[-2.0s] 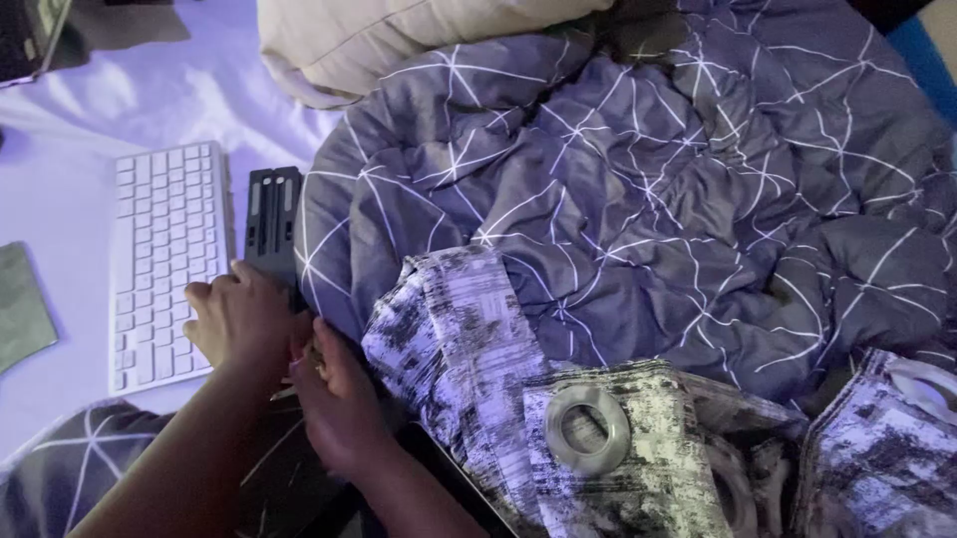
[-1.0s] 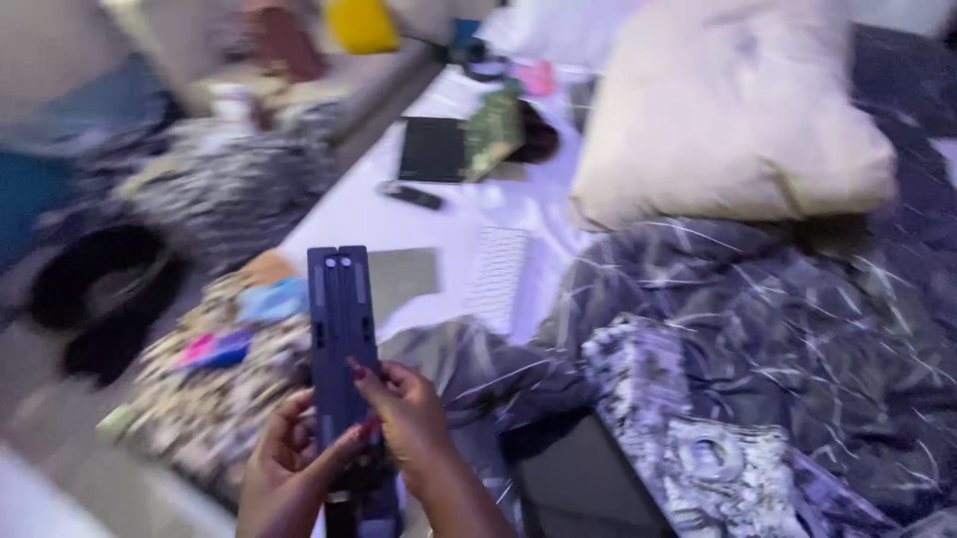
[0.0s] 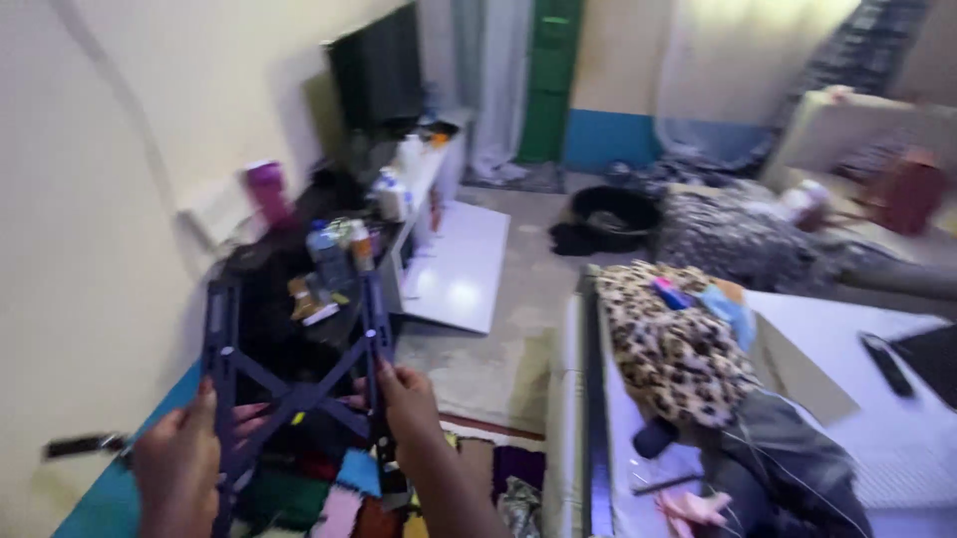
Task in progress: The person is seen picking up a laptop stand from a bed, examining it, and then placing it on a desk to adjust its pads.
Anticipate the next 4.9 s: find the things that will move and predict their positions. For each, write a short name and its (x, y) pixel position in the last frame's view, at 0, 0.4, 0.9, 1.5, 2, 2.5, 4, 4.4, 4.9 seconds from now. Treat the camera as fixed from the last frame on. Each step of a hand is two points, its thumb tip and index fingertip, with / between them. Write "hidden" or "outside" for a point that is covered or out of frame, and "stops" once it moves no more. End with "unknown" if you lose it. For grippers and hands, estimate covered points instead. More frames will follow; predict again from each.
black folding laptop stand: (301, 400) outside outside outside outside hidden hidden outside outside
left hand: (206, 383)/(236, 404) outside outside unknown
right hand: (382, 362)/(371, 375) outside/(104, 500) outside outside outside outside outside outside outside

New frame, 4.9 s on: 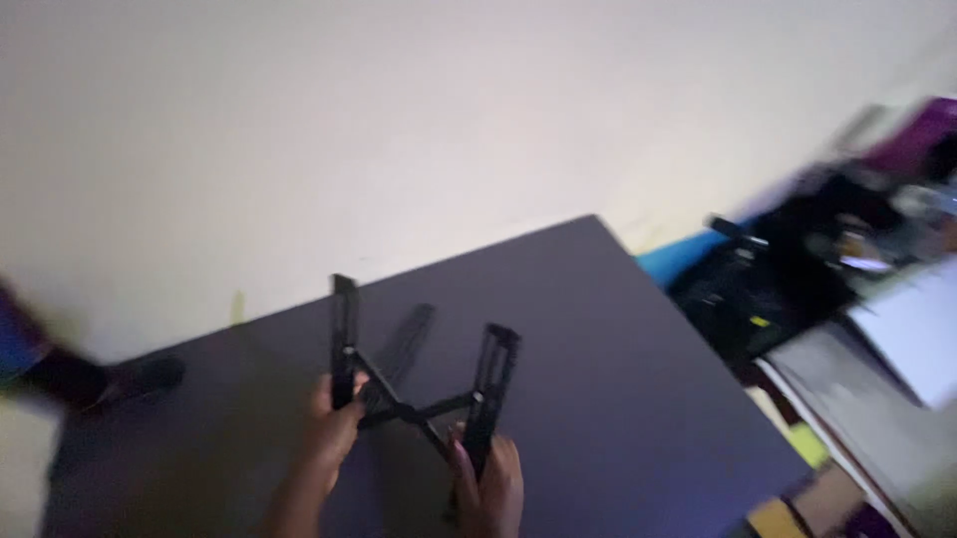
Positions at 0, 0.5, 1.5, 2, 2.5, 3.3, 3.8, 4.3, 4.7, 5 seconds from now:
black folding laptop stand: (411, 411) (520, 390) (518, 338) (530, 349) (582, 362) (642, 364) (642, 364) (642, 364) (603, 381) (645, 377)
left hand: (361, 402)/(354, 385) (472, 372)/(458, 343) (518, 390)/(500, 365) (526, 393)/(507, 376) (572, 397)/(563, 379) (731, 425)/(703, 383) (687, 413)/(685, 369) (539, 388)/(507, 368) (543, 460)/(524, 429) (582, 453)/(549, 424)
right hand: (458, 444)/(466, 435) (478, 475)/(493, 448) (559, 413)/(548, 376) (583, 391)/(608, 360) (604, 424)/(620, 391) (716, 388)/(675, 377) (726, 394)/(708, 391) (587, 436)/(574, 453) (566, 450)/(555, 461) (599, 431)/(585, 439)

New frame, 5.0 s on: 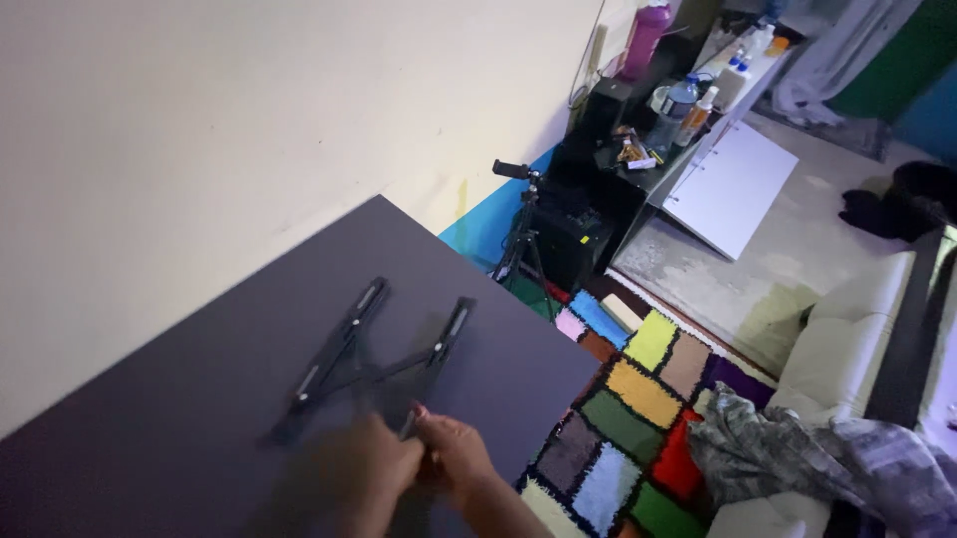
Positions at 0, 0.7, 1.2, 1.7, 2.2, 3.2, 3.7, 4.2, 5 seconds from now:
black folding laptop stand: (371, 374) (709, 253) (945, 179) outside outside outside outside outside outside
left hand: (416, 443)/(381, 431) (632, 335)/(610, 304) (830, 261)/(812, 229) (940, 134)/(923, 149) outside outside outside outside outside
right hand: (426, 413)/(418, 427) (648, 317)/(641, 314) (854, 244)/(845, 242) outside outside outside outside outside outside

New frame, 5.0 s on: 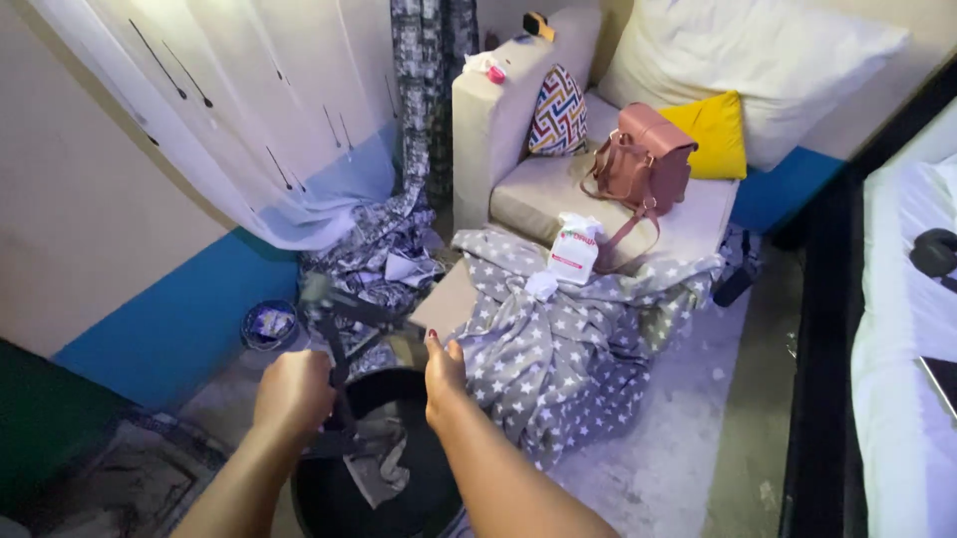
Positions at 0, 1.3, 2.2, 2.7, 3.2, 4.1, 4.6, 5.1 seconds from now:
black folding laptop stand: (344, 351) (344, 324) (338, 301) (345, 296) (361, 295) (355, 320) (377, 320) (360, 357)
left hand: (327, 391)/(321, 384) (294, 343)/(257, 341) (251, 299)/(269, 311) (255, 289)/(286, 303) (296, 295)/(286, 317) (285, 305)/(268, 272) (300, 279)/(286, 275) (348, 300)/(357, 316)
right hand: (431, 337)/(446, 340) (419, 289)/(402, 309) (411, 343)/(405, 326) (438, 281)/(429, 272) (446, 287)/(416, 290) (446, 282)/(415, 302) (461, 273)/(434, 294) (378, 302)/(365, 302)

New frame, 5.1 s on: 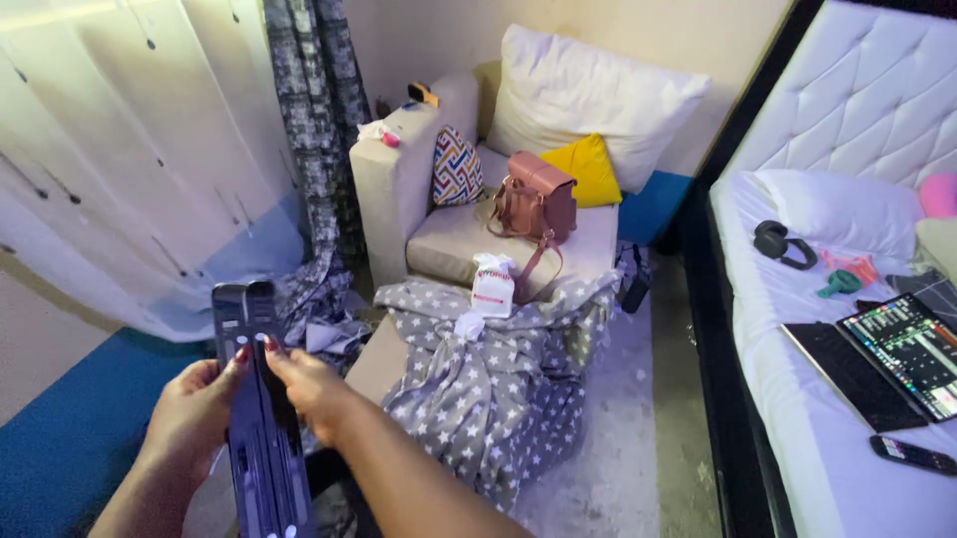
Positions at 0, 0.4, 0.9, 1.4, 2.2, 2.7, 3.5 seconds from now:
black folding laptop stand: (262, 411) (235, 418) (228, 418) (220, 445) (210, 481) (190, 512) outside
left hand: (237, 357)/(251, 372) (159, 381)/(181, 383) (153, 379)/(186, 376) (143, 415)/(180, 397) (127, 464)/(170, 442) (140, 492)/(166, 483) outside
right hand: (270, 350)/(257, 355) (278, 409)/(268, 432) (269, 388)/(249, 409) (267, 402)/(237, 423) (239, 437)/(211, 466) (207, 469)/(184, 504) outside

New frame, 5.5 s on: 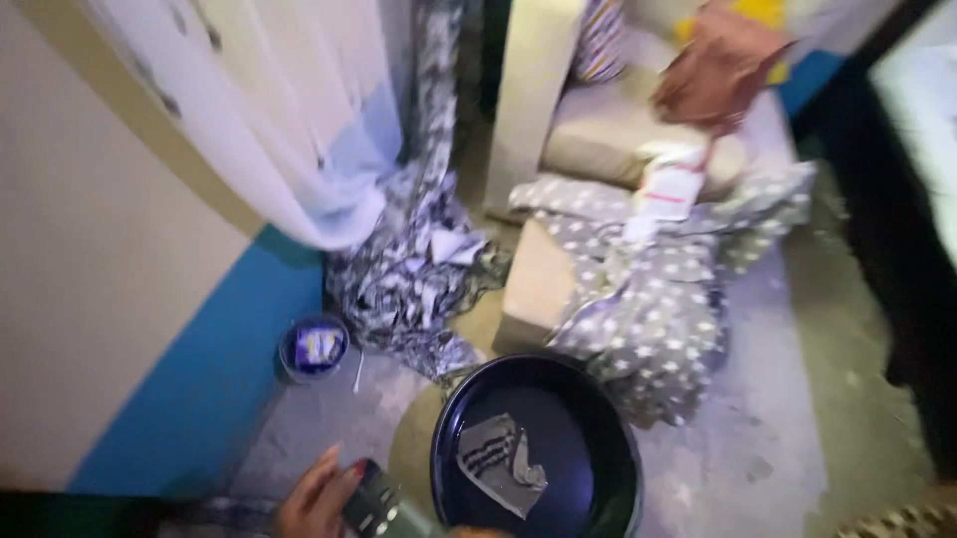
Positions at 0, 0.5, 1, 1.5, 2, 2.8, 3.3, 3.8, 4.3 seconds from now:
black folding laptop stand: (392, 511) (532, 332) (780, 334) outside outside outside outside outside outside
small translucent pad: hidden (391, 273) (605, 284) outside outside outside outside outside outside
left hand: (342, 492)/(345, 470) (396, 293)/(409, 282) (598, 302)/(608, 290) outside outside outside outside outside outside

